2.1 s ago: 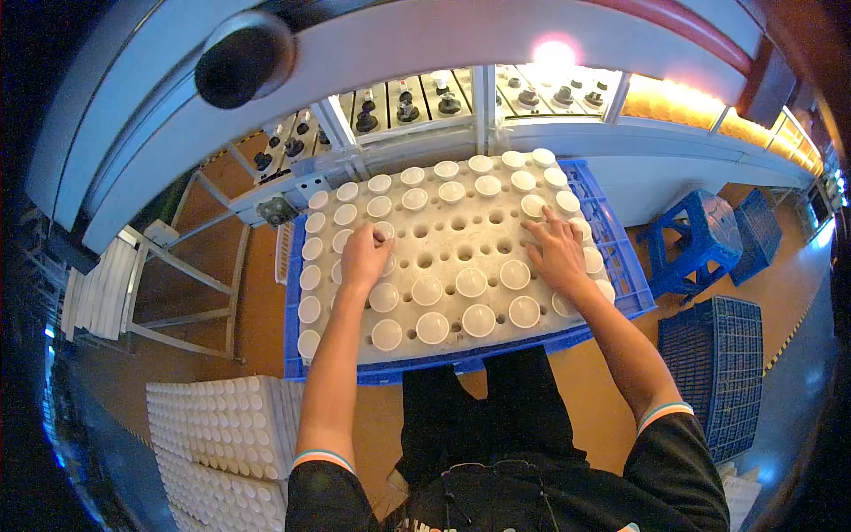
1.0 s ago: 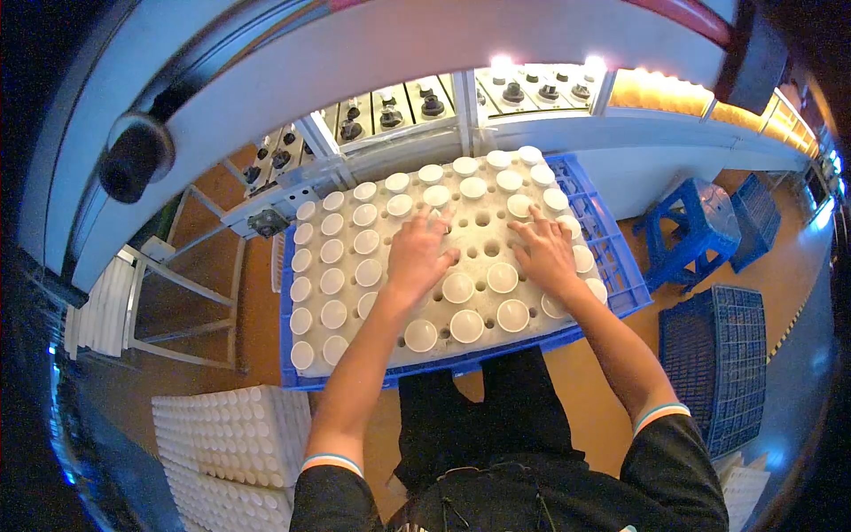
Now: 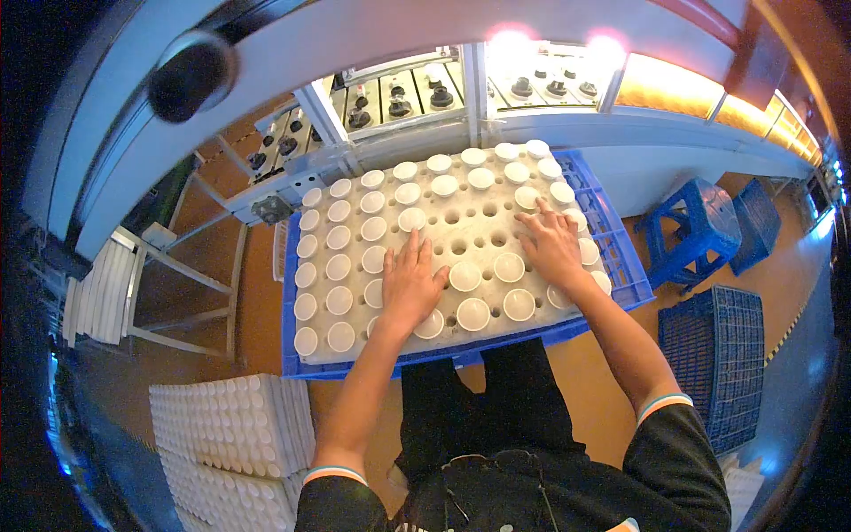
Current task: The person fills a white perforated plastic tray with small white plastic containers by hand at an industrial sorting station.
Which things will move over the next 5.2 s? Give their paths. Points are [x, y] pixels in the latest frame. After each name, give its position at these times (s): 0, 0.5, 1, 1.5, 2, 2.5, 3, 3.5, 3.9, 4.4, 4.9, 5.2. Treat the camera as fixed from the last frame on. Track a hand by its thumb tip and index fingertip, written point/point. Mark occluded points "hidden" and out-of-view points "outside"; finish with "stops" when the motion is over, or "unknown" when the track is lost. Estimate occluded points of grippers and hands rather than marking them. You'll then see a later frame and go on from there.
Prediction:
small white plastic cup: hidden [398, 116] [398, 116] [490, 234] [417, 243] stops
small white plastic cup: hidden hidden hidden hidden hidden hidden [415, 188] [456, 212] stops
left hand: [447, 271]/[426, 240] [427, 254]/[403, 226] [434, 248]/[409, 213] [499, 248]/[488, 219] [425, 258]/[415, 225] [439, 261]/[416, 223] [445, 259]/[401, 222] [482, 238]/[478, 203] [468, 215]/[450, 202] [427, 247]/[418, 225] [343, 220]/[350, 206] [352, 219]/[360, 203]

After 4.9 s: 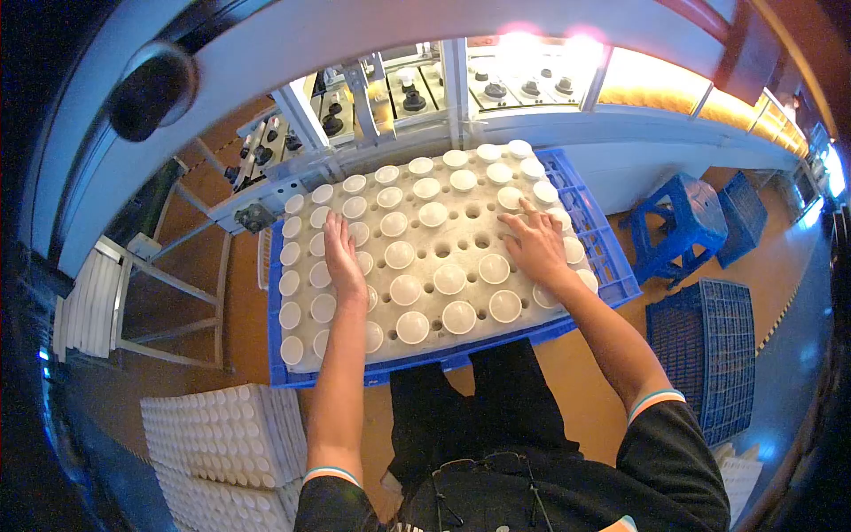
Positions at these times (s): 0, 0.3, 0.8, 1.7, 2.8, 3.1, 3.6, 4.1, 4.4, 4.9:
small white plastic cup: hidden hidden hidden hidden [370, 183] [391, 184] [425, 185] [469, 202] stops
left hand: [325, 226]/[331, 213] [333, 226]/[342, 209] [388, 220]/[373, 204] [338, 218]/[358, 201] [399, 194]/[408, 194] [369, 177]/[356, 161] [424, 180]/[423, 171] [472, 190]/[475, 191] [481, 200]/[469, 190] [389, 206]/[427, 200]

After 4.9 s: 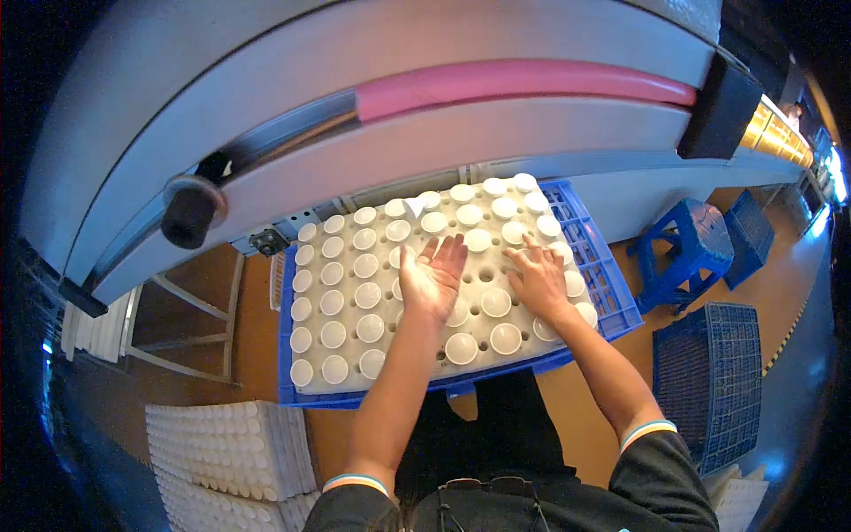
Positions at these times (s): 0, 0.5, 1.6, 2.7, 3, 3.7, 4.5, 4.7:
small white plastic cup: [414, 207] hidden [406, 285] hidden hidden [445, 278] stops
small white plastic cup: hidden hidden hidden [469, 232] [481, 242] [485, 255] [489, 269] [489, 269]
small white plastic cup: hidden hidden hidden hidden hidden hidden [430, 222] [462, 294]
left hand: [397, 242]/[433, 236] [417, 225]/[406, 200] [445, 294]/[436, 285] [480, 258]/[460, 220] [493, 257]/[473, 229] [446, 292]/[429, 264] [412, 275]/[393, 249] [476, 319]/[470, 273]
right hand: [511, 273]/[508, 250] [511, 274]/[509, 251] [419, 168]/[403, 171] [470, 218]/[453, 218] [495, 216]/[480, 216] [442, 160]/[420, 159] [443, 209]/[429, 222] [483, 264]/[463, 277]

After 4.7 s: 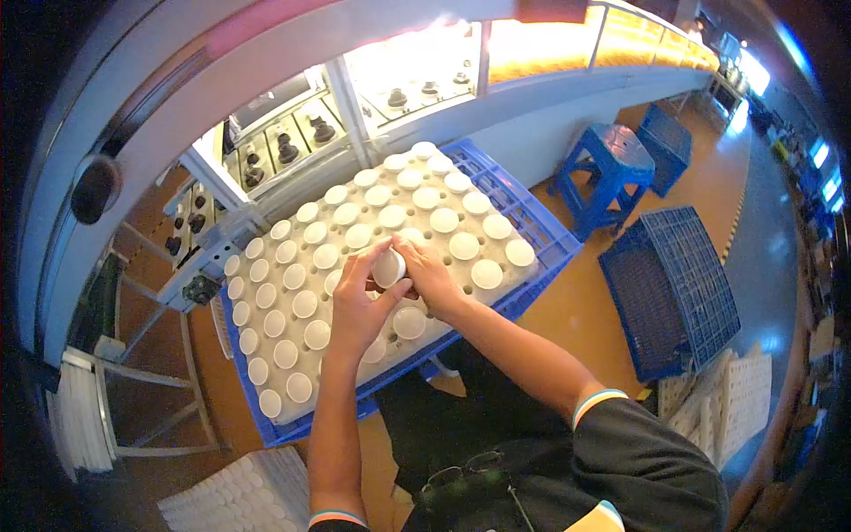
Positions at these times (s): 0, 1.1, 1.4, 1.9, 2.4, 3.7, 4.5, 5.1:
small white plastic cup: [388, 267] [387, 343] [387, 362] [374, 356] [487, 318] hidden hidden hidden
white perforated tray: hidden [756, 394] [710, 412] hidden hidden [323, 282] [275, 338] [215, 348]
left hand: [410, 285]/[388, 243] [348, 292]/[347, 281] [368, 340]/[364, 341] [362, 331]/[350, 332] [484, 294]/[482, 286] [189, 386]/[213, 380] [230, 370]/[229, 369] [216, 294]/[206, 293]
right hand: [400, 233]/[386, 252] [745, 430]/[753, 430] [722, 420]/[729, 417] [722, 412]/[727, 415] [774, 380]/[776, 382] [495, 161]/[493, 158] [357, 201]/[346, 181] [318, 244]/[311, 225]

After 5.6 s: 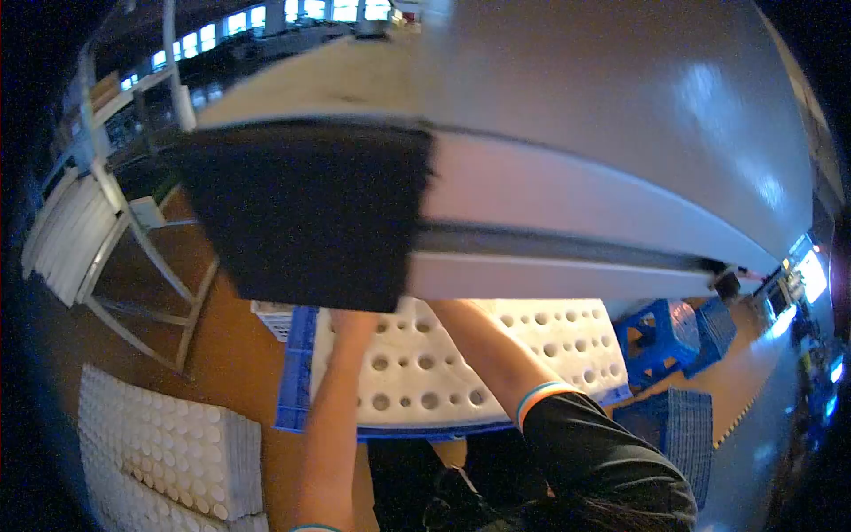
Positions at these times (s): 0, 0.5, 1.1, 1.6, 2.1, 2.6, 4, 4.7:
small white plastic cup: hidden hidden [439, 245] [420, 229] stops
right hand: [384, 243]/[390, 222] [500, 251]/[480, 232] [445, 223]/[433, 233] [421, 213]/[411, 214] [465, 232]/[457, 223] [457, 246]/[458, 236] [442, 246]/[453, 216] [500, 239]/[479, 228]

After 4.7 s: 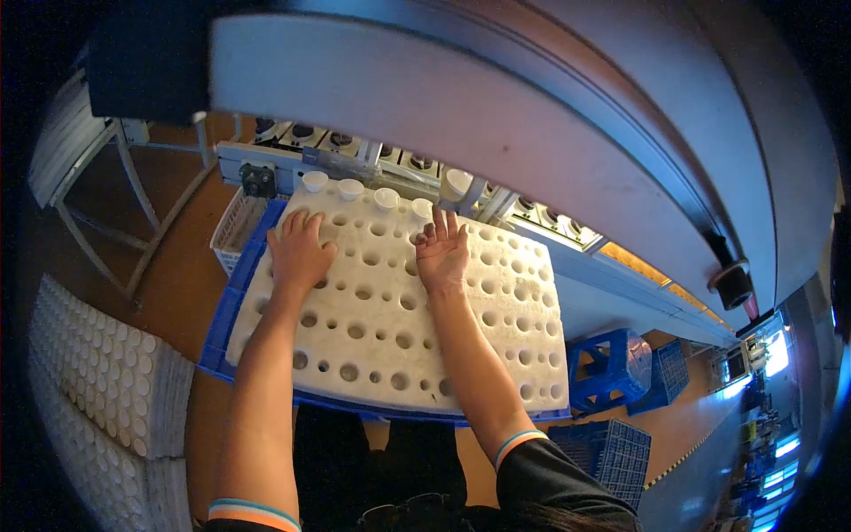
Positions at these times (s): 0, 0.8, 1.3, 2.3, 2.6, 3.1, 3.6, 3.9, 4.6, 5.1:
small white plastic cup: [456, 184] [484, 225] [452, 218] hidden hidden [457, 220] [457, 220] [457, 220] hidden hidden
small white plastic cup: hidden hidden hidden [457, 187] [432, 245] [431, 258] [499, 224] [498, 235] hidden hidden
right hand: [466, 224]/[446, 208] [509, 219]/[488, 214] [457, 203]/[454, 204] [465, 221]/[439, 204] [454, 221]/[435, 207] [416, 274]/[420, 247] [507, 215]/[500, 218] [505, 224]/[503, 227] [487, 234]/[499, 217] [462, 284]/[466, 271]

